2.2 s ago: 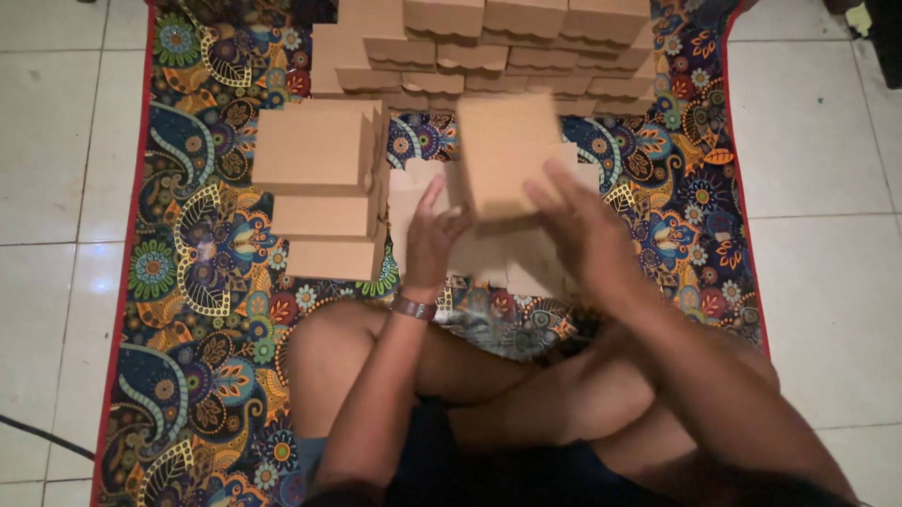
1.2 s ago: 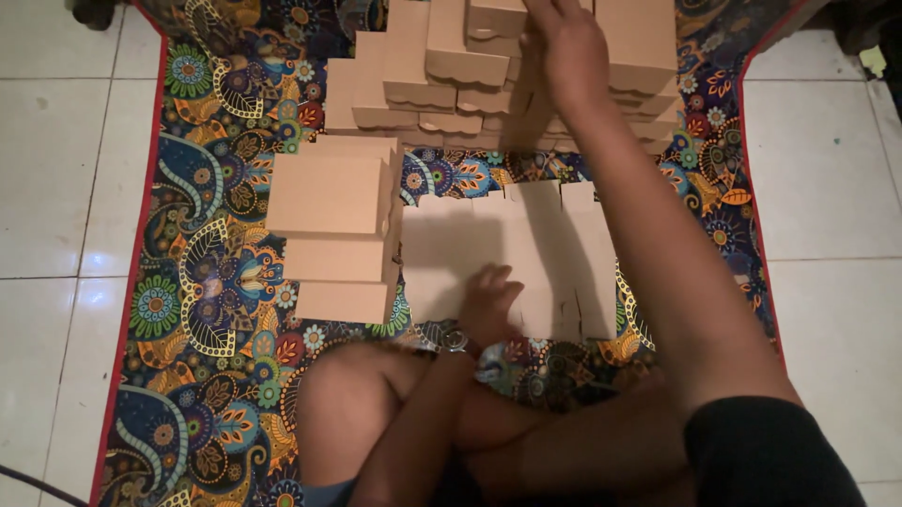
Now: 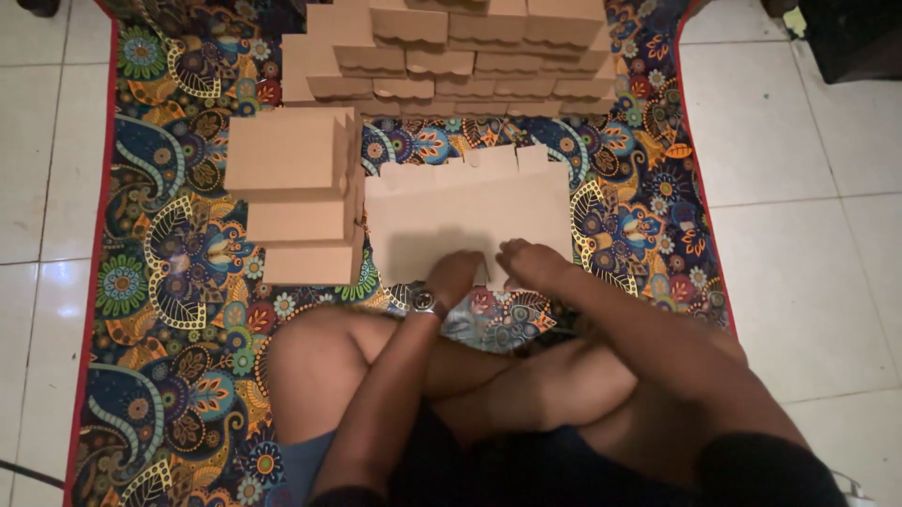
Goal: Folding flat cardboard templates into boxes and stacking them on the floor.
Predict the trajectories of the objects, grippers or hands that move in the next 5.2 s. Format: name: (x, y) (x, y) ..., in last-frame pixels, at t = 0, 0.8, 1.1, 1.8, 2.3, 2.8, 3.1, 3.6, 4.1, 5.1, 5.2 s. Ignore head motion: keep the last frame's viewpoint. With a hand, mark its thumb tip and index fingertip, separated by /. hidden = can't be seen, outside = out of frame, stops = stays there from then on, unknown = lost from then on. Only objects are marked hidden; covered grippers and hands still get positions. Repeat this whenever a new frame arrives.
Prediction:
die-cut cardboard box template: (468, 225) (464, 216) (540, 181) (469, 218) (463, 210) (465, 212) (461, 210) (463, 217) (466, 217) (457, 212) (456, 209)
left hand: (476, 278)/(482, 260) (468, 238)/(465, 221) (487, 248)/(483, 242) (422, 245)/(425, 249) (442, 250)/(445, 256) (458, 264)/(456, 247) (466, 275)/(467, 246) (472, 286)/(468, 257) stops
right hand: (508, 284)/(502, 258) (543, 217)/(530, 196) (562, 199)/(561, 167) (532, 261)/(541, 256) (515, 263)/(530, 235) (495, 269)/(484, 263) (487, 276)/(492, 270) (508, 239)/(498, 230) (501, 279)/(509, 275) (508, 284)/(500, 270) (506, 292)/(508, 282)

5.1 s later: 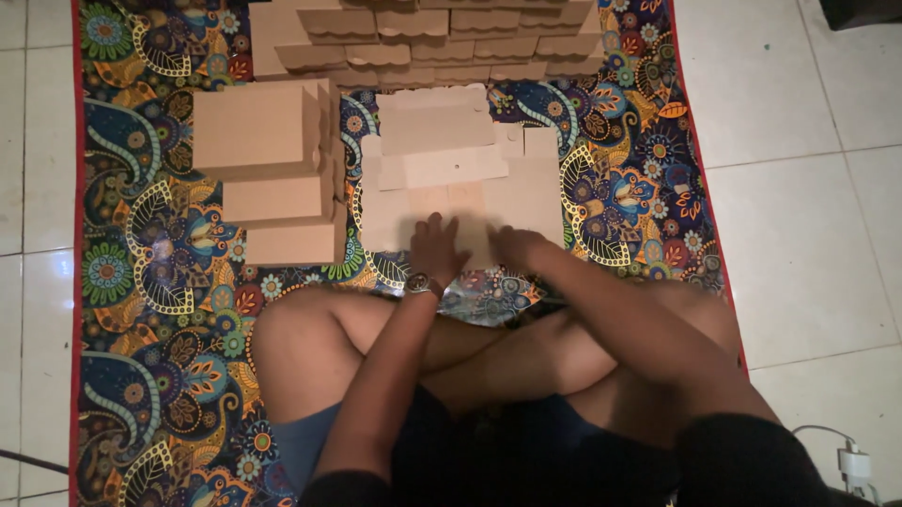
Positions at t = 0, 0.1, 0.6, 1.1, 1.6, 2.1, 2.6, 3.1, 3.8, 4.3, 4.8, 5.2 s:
die-cut cardboard box template: (444, 179) (443, 176) (444, 183) (465, 180) (466, 182) (469, 187) (458, 195) (457, 196) (467, 205) (460, 216) stops
left hand: (466, 253)/(454, 220) (466, 253)/(454, 220) (466, 256)/(454, 224) (439, 271)/(456, 233) (432, 238)/(428, 230) (442, 274)/(435, 254) (421, 210)/(379, 204) (439, 210)/(437, 207) (403, 186)/(392, 184) (436, 178)/(435, 166) (427, 167)/(435, 162) (428, 162)/(423, 139)
right hand: (499, 252)/(491, 238) (498, 260)/(500, 250) (498, 289)/(498, 287) (464, 258)/(464, 241) (461, 261)/(453, 237) (463, 262)/(455, 235) (506, 201)/(508, 193) (475, 197)/(476, 199) (509, 184)/(515, 186) (487, 163)/(470, 169) (498, 157)/(502, 152) (490, 169)/(485, 147)

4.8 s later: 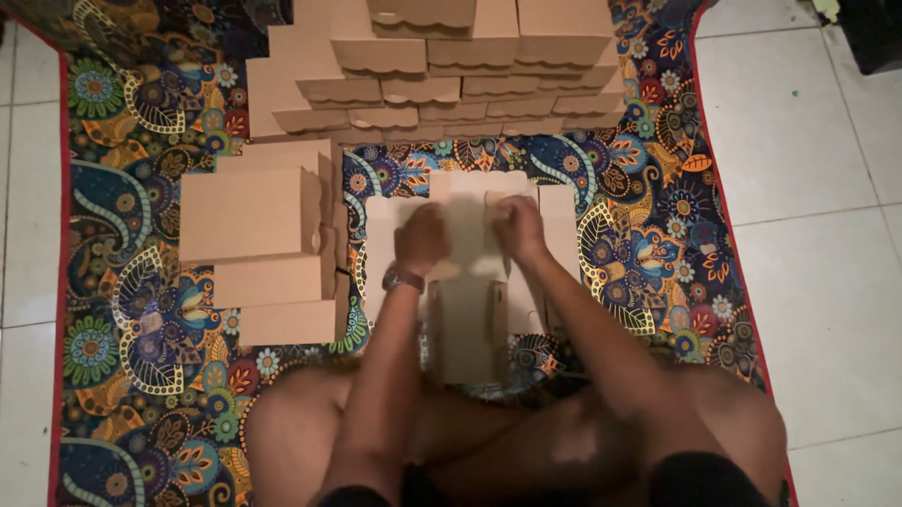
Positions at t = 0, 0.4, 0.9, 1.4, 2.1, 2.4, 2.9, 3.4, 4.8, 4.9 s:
die-cut cardboard box template: (469, 273) (467, 275) (466, 278) (460, 313) (460, 313) (460, 313) (460, 313) (447, 264) (454, 248) (453, 246)
left hand: (435, 220)/(443, 212) (436, 214)/(431, 190) (458, 218)/(440, 187) (413, 357)/(414, 330) outside outside (454, 497)/(452, 463) (433, 347)/(444, 312) (435, 329)/(445, 301) (431, 330)/(442, 303)
right hand: (508, 206)/(512, 201) (500, 220)/(495, 199) (476, 234)/(486, 192) (540, 277)/(547, 244) (770, 474)/(793, 468) (662, 368)/(669, 350) (484, 375)/(462, 352) (478, 307)/(486, 288) (494, 325)/(484, 312) (496, 324)/(485, 311)

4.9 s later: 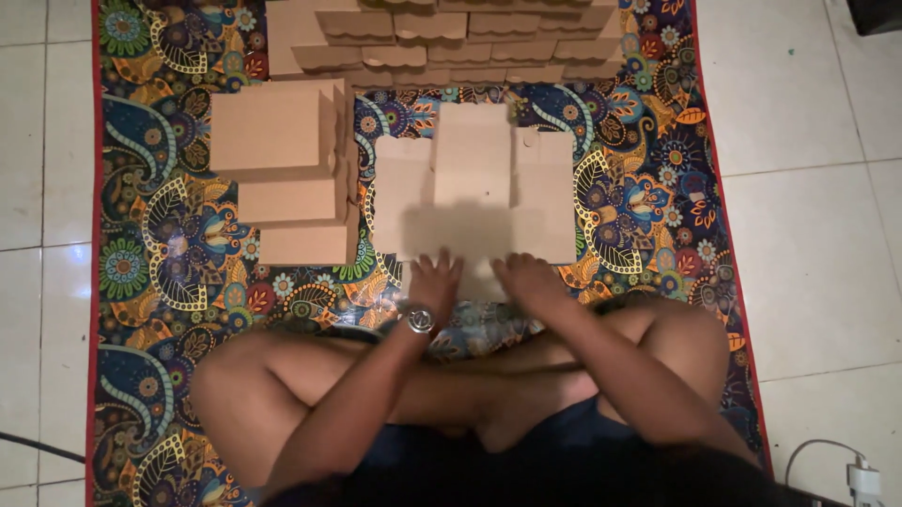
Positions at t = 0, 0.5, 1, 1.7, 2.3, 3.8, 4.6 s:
die-cut cardboard box template: (472, 201) (475, 191) (475, 192) (472, 195) (483, 210) (487, 238) (480, 256)
left hand: (448, 283)/(459, 258) (455, 272)/(450, 269) (458, 253)/(459, 226) (467, 260)/(459, 250) (444, 275)/(434, 250) (415, 211)/(419, 221) (441, 214)/(426, 184)
right hand: (510, 279)/(500, 266) (500, 275)/(512, 267) (505, 256)/(503, 225) (497, 265)/(494, 246) (513, 270)/(512, 261) (537, 236)/(546, 242) (531, 199)/(527, 184)

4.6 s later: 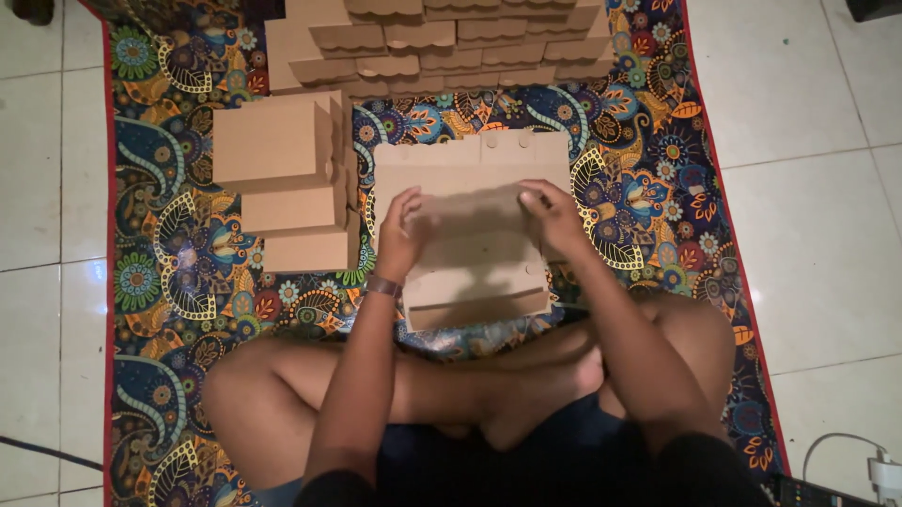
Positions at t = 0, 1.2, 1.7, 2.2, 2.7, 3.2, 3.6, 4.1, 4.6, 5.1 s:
die-cut cardboard box template: (475, 256) (482, 277) (460, 274) (479, 298) (497, 248) (487, 257) (486, 259) (482, 254) (504, 259) (504, 247)
left hand: (435, 217)/(418, 188) (458, 241)/(462, 237) (412, 229)/(419, 229) (426, 264)/(434, 251) (453, 207)/(449, 203) (447, 247)/(457, 217) (457, 250)/(461, 219) (462, 251)/(462, 234) (479, 241)/(480, 228) (489, 259)/(488, 241)
right hand: (522, 197)/(517, 183) (495, 244)/(495, 233) (547, 213)/(545, 197) (539, 231)/(532, 235) (540, 193)/(540, 192) (513, 238)/(504, 229) (511, 249)/(501, 226) (448, 222)/(454, 207) (576, 214)/(583, 198) (613, 197)/(606, 219)

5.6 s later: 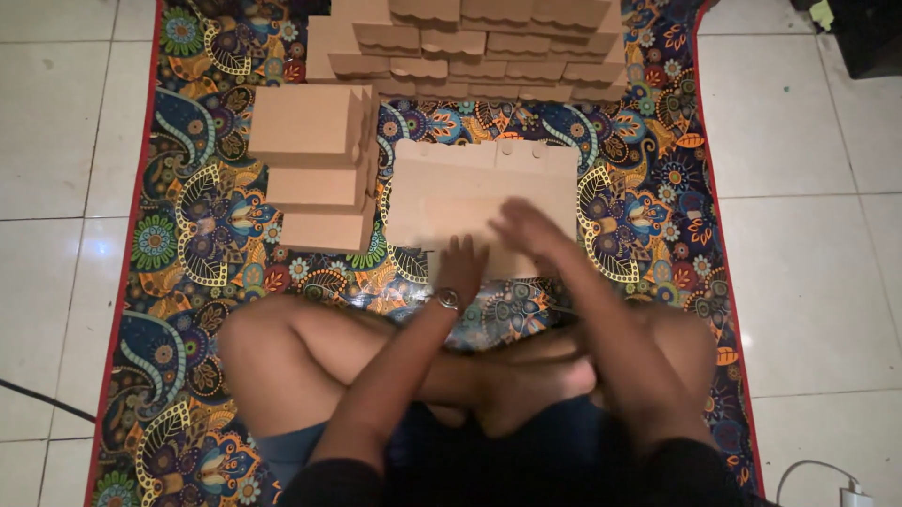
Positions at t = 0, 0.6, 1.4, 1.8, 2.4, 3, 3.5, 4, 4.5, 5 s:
die-cut cardboard box template: (479, 237) (491, 231) (483, 248) (473, 270) (462, 275) (467, 275) (465, 277) (464, 271) (465, 158) (503, 213)
left hand: (476, 262)/(486, 245) (481, 258)/(487, 238) (478, 279)/(462, 274) (451, 318)/(465, 306) (458, 319)/(454, 315) (454, 317)/(457, 312) (451, 316)/(461, 310) (448, 314)/(455, 305) (399, 220)/(432, 222) (445, 236)/(446, 228)
right hand: (498, 225)/(504, 208) (514, 209)/(532, 198) (577, 196)/(574, 212) (478, 236)/(488, 214) (485, 242)/(491, 220) (488, 241)/(486, 218) (485, 251)/(488, 233) (494, 243)/(496, 231) (491, 237)/(481, 221) (455, 231)/(470, 179)

